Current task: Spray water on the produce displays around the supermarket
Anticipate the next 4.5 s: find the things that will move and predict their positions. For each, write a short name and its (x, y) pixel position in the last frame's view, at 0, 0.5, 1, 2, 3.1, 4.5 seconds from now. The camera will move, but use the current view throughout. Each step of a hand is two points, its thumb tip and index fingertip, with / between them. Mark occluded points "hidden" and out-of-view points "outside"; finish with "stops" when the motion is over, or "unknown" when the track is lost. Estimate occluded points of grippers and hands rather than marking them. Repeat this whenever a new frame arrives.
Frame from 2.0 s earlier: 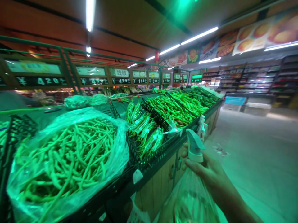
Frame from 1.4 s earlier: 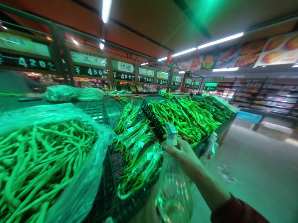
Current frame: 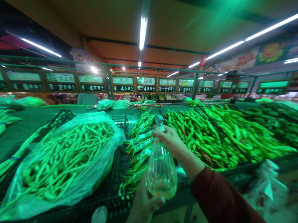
clear plastic spray bottle: (161, 162) (171, 171) (179, 170) (249, 201) (235, 160) (252, 140)
left hand: (162, 198)/(157, 167) (174, 211)/(169, 169) (180, 216)/(178, 173) (226, 206)/(221, 191) (243, 190)/(221, 160) (269, 161)/(240, 142)
right hand: (151, 131)/(154, 131) (162, 135)/(164, 135) (170, 136)/(172, 137) (239, 157)/(227, 151) (230, 130)/(225, 130) (243, 118)/(234, 118)

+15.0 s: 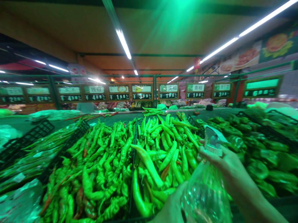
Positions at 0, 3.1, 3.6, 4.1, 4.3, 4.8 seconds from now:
clear plastic spray bottle: (208, 185) outside outside hidden hidden hidden
right hand: (199, 148)/(199, 142) (175, 186)/(178, 175) outside/(238, 210) outside unknown

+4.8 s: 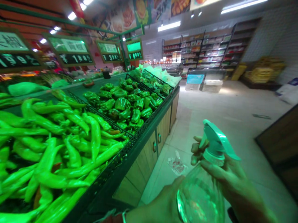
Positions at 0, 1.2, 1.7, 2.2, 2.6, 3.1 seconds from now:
clear plastic spray bottle: (205, 186) (171, 111) (155, 99) (160, 92) (159, 91) (155, 93)
left hand: outside/(197, 180) (169, 123)/(169, 122) unknown
right hand: (197, 157)/(197, 145) (165, 98)/(164, 94) (150, 87)/(150, 87) (156, 80)/(153, 81) (155, 76)/(150, 78) (152, 77)/(147, 79)

